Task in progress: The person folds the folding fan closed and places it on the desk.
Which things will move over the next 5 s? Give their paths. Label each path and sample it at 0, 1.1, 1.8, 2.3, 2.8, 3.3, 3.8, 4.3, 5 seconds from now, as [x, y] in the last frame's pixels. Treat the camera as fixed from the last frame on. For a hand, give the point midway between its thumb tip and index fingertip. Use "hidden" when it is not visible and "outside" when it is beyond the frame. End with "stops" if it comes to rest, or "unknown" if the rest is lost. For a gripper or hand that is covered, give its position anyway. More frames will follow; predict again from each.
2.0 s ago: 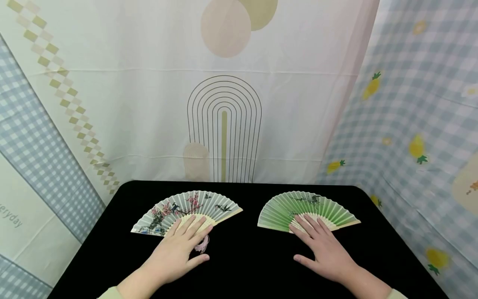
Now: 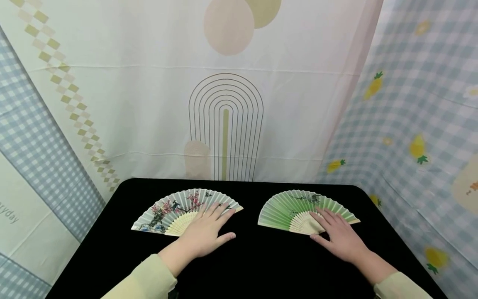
left hand: [237, 221] [248, 214] [255, 214] unknown
right hand: [312, 223] [322, 215] [329, 214] [336, 213] [341, 213] [344, 213] stops

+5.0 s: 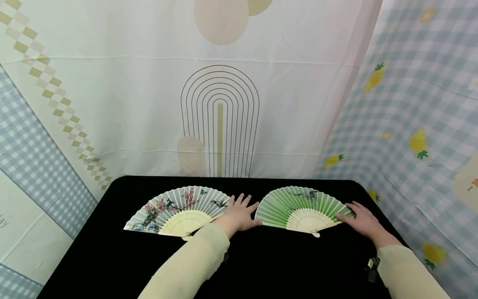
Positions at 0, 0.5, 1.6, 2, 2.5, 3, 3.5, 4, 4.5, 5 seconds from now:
right hand: [343, 210] [346, 204] [353, 200] [355, 201] [355, 199] [357, 201] [357, 202] [359, 202] stops

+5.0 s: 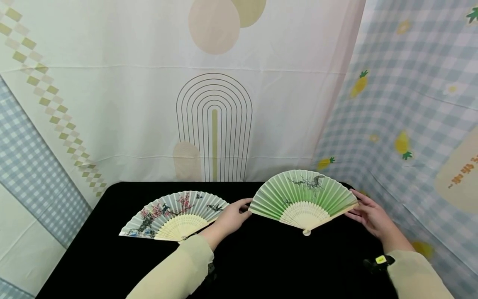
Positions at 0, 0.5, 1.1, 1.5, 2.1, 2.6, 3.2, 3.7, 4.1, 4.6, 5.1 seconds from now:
green folding fan: [302, 199] [300, 196] [299, 196] [298, 196] [296, 197] [293, 198] [289, 199] [288, 201] [286, 201] [284, 203] [283, 205]
left hand: [255, 205] [250, 202] [249, 202] [249, 202] [247, 199] [246, 199] [243, 197] stops
right hand: [353, 197] [352, 196] [351, 196] [351, 197] [348, 196] [344, 196] [337, 194] [334, 194] [331, 193] [330, 194] [327, 194]

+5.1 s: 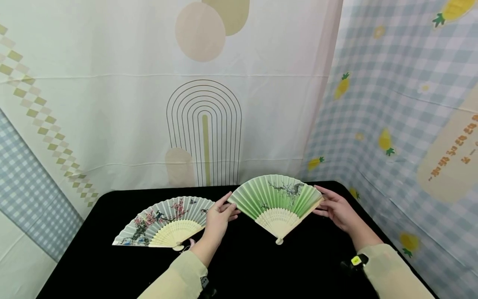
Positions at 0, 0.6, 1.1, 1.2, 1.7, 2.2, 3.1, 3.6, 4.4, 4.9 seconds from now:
green folding fan: [276, 205] [273, 206] [272, 207] [272, 207] [270, 209] [270, 211] [268, 212] [266, 212] [265, 211] [264, 209]
right hand: [318, 193] [315, 191] [313, 192] [312, 192] [309, 192] [306, 191] [300, 189] [296, 189] [294, 187] [294, 184]

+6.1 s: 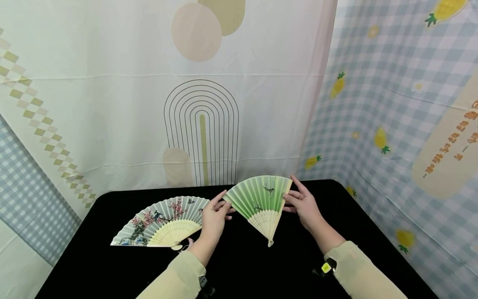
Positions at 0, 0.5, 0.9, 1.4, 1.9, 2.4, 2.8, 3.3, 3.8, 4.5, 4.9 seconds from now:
green folding fan: [261, 206] [261, 207] [260, 208] [260, 209] [260, 211] [259, 212] [258, 214] [257, 215] [257, 216] stops
left hand: [230, 196] [232, 196] [233, 196] [234, 195] [236, 195] [236, 195] [236, 196] [238, 196] [239, 196] stops
right hand: [289, 184] [288, 185] [286, 186] [284, 186] [282, 187] [280, 188] [278, 189] [275, 190] [273, 192] [270, 193] [268, 193]

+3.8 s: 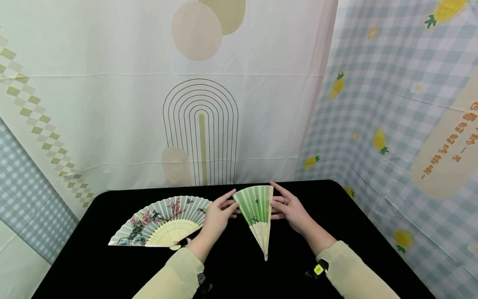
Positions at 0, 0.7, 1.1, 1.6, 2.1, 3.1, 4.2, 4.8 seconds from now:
right hand: [272, 192] [269, 193] [267, 193] [264, 194] [263, 195] [261, 196] [259, 197] [257, 199]

